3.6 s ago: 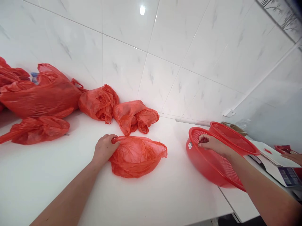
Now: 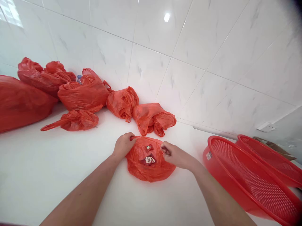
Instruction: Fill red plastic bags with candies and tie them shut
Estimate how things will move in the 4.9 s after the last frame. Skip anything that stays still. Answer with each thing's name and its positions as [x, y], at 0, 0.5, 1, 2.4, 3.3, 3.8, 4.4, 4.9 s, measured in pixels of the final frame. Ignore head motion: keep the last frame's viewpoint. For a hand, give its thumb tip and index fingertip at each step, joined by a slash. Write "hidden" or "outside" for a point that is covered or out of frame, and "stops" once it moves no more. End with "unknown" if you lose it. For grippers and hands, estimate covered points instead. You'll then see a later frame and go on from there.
red plastic bag: [150, 161] [152, 161] [152, 160] [167, 153] [164, 154] [161, 163] [158, 171] [159, 175]
handful of wrapped candies: [166, 151] [152, 162] [152, 162] hidden hidden hidden hidden hidden
left hand: [134, 140]/[136, 140] [135, 139]/[135, 138] [133, 140]/[130, 140] [125, 123]/[126, 112] [147, 144]/[151, 141] [150, 140]/[150, 143] [158, 149]/[156, 153] [158, 156]/[159, 149]
right hand: [166, 157]/[165, 154] [175, 147]/[176, 144] [179, 155]/[180, 160] [218, 152]/[213, 156] [193, 147]/[188, 143] [180, 147]/[178, 154] [161, 160]/[159, 147] [163, 155]/[168, 164]

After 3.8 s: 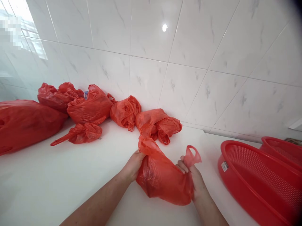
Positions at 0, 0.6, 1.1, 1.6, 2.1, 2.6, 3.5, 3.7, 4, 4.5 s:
red plastic bag: [164, 177] [161, 188] [163, 192] [163, 191] [161, 187] [163, 191] [164, 192] [163, 190] [163, 192] [164, 185]
left hand: [151, 150]/[152, 153] [160, 160]/[158, 165] [161, 168]/[162, 160] [165, 164]/[166, 170] [162, 160]/[160, 158] [164, 161]/[170, 160] [159, 170]/[170, 174] [157, 169]/[168, 171] [159, 171]/[170, 171] [160, 163]/[165, 164]
right hand: [185, 157]/[184, 165] [162, 173]/[161, 158] [165, 168]/[172, 178] [166, 164]/[162, 164] [180, 164]/[167, 163] [168, 170]/[169, 163] [169, 171]/[169, 170] [169, 174]/[164, 164] [166, 173]/[163, 168] [177, 161]/[172, 156]

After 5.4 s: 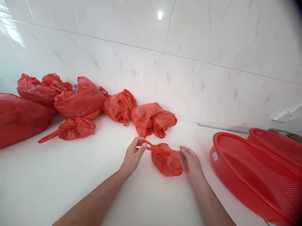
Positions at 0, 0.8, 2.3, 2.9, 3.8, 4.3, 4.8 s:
red plastic bag: [167, 160] hidden [85, 135] stops
red plastic bag: hidden hidden hidden [151, 130] [157, 136] [163, 167] [173, 175]
right hand: [180, 149]/[180, 147] [164, 156]/[163, 151] [147, 135]/[150, 124] [158, 134]/[160, 135] [162, 132]/[162, 133] [174, 145]/[177, 151] [181, 150]/[182, 154]

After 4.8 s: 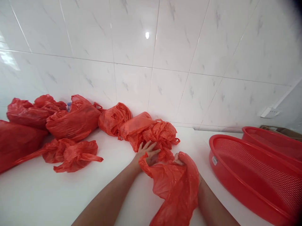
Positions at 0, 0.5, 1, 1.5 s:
red plastic bag: [175, 188] [176, 192] [185, 192] [161, 168]
left hand: [156, 159]/[160, 149] [154, 162]/[156, 159] [159, 192]/[166, 175] [142, 158]/[144, 158]

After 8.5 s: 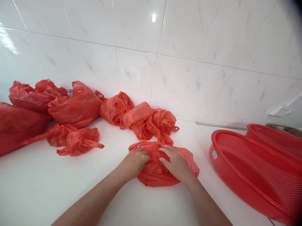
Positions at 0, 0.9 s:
left hand: [143, 162]/[149, 167] [138, 146]/[140, 143]
right hand: [162, 157]/[158, 149] [165, 151]/[165, 149]

